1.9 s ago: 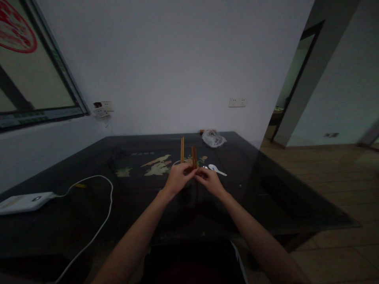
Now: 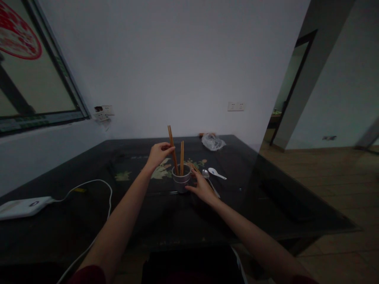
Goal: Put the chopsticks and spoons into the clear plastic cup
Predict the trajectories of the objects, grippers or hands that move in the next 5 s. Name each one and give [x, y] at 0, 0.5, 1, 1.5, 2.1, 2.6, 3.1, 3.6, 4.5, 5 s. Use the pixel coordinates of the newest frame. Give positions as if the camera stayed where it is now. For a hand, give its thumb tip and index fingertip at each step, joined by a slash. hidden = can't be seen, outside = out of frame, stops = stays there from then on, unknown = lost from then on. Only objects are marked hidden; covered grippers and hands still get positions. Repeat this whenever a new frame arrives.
pair of wooden chopsticks: [174, 151] [177, 158] stops
left hand: [176, 149]/[174, 149] [179, 157]/[178, 159] [180, 159]/[178, 160] [180, 160]/[178, 163] [167, 147]/[170, 150] [173, 167]/[177, 173] [194, 197]/[195, 200] [202, 206]/[202, 209] [202, 205]/[203, 208] [203, 196]/[206, 197]
right hand: [186, 188]/[189, 170] [180, 189]/[185, 170] [179, 188]/[185, 167] [179, 188]/[186, 166] [180, 189]/[186, 166] [189, 194]/[189, 169] [198, 186]/[192, 174] [205, 176]/[205, 177] [204, 177]/[207, 176] [199, 169]/[201, 172]

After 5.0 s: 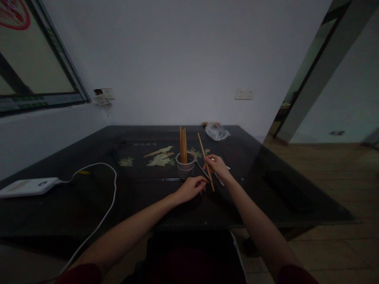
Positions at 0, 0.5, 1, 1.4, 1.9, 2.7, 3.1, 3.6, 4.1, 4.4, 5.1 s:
pair of wooden chopsticks: [206, 163] [204, 157] [200, 150] [204, 154] [204, 161] [206, 161] [207, 161] [207, 161] [213, 148] [209, 132] [193, 146]
left hand: [206, 184]/[209, 185] [203, 176]/[204, 183] [203, 179]/[201, 181] [202, 181]/[202, 182] [202, 185]/[202, 187] [191, 169]/[192, 171] [180, 162]/[178, 151] [187, 176]/[185, 158] [189, 176]/[186, 160] [190, 177]/[188, 160] [191, 178]/[189, 160]
right hand: [204, 157]/[205, 161] [202, 159]/[205, 157] [198, 166]/[202, 159] [201, 162]/[199, 163] [202, 163]/[201, 162] [204, 160]/[204, 162] [205, 160]/[206, 161] [206, 159]/[207, 160] [215, 144]/[214, 145] [208, 131]/[209, 132] [190, 145]/[194, 148]

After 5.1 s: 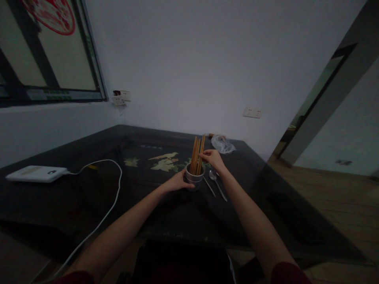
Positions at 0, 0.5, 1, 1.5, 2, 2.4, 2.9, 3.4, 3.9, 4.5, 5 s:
right hand: [198, 155]/[200, 158] [195, 158]/[199, 160] [196, 159]/[200, 163] [196, 156]/[199, 159] [194, 153]/[196, 152] [190, 151]/[193, 151] [190, 151]/[194, 151] [190, 151]/[193, 151] [217, 157]/[216, 158] [218, 168]/[217, 173] [211, 175]/[210, 179]

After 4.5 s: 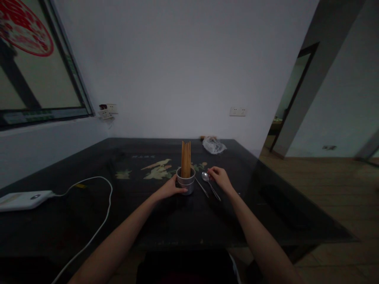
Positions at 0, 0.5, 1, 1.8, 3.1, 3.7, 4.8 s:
long metal spoon: [199, 184] [199, 184] [199, 184] hidden [187, 170] [185, 176] [173, 160]
left hand: [186, 191]/[184, 173] [185, 187]/[184, 170] [172, 165]/[173, 163] [196, 199]/[197, 203] [183, 173]/[185, 173] [185, 175]/[184, 176] [172, 157]/[171, 157]
right hand: [208, 169]/[208, 174] [203, 176]/[203, 180] [200, 182]/[202, 184] [201, 182]/[202, 182] [194, 178]/[194, 181] [190, 182]/[189, 184] [184, 191]/[189, 171]

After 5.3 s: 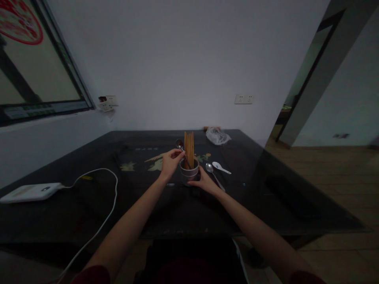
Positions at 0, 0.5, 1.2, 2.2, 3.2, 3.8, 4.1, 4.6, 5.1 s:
left hand: [186, 153]/[184, 153] [187, 157]/[186, 157] [188, 158]/[187, 159] [184, 157]/[183, 160] [182, 157]/[181, 158] [183, 157]/[182, 159] [183, 158]/[182, 159] [175, 151]/[172, 147] [174, 160]/[175, 161]

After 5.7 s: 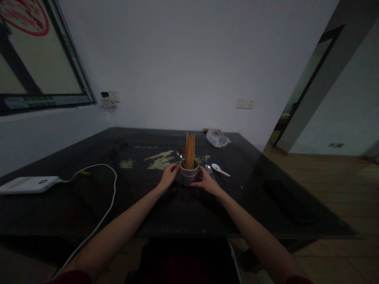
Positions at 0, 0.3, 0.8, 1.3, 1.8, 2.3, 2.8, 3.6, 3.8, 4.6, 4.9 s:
white soup spoon: [220, 170] [220, 170] [220, 170] [219, 169] [218, 169] [218, 164] [201, 171] [198, 172] [198, 172] [209, 161] [210, 155]
left hand: [181, 167]/[181, 169] [178, 164]/[179, 167] [185, 176]/[186, 181] [198, 194]/[198, 198] [198, 195]/[198, 199] [198, 195]/[197, 199] [199, 190]/[198, 195] [195, 187]/[193, 193] [194, 188]/[191, 193] [185, 174]/[179, 181] [183, 179]/[177, 174]
right hand: [190, 185]/[194, 167] [198, 179]/[201, 166] [221, 164]/[220, 165] [220, 170]/[222, 169] [219, 172]/[222, 171] [219, 166]/[220, 167] [200, 172]/[200, 172] [198, 171]/[200, 173] [198, 170]/[201, 173] [210, 160]/[211, 165] [214, 153]/[214, 158]

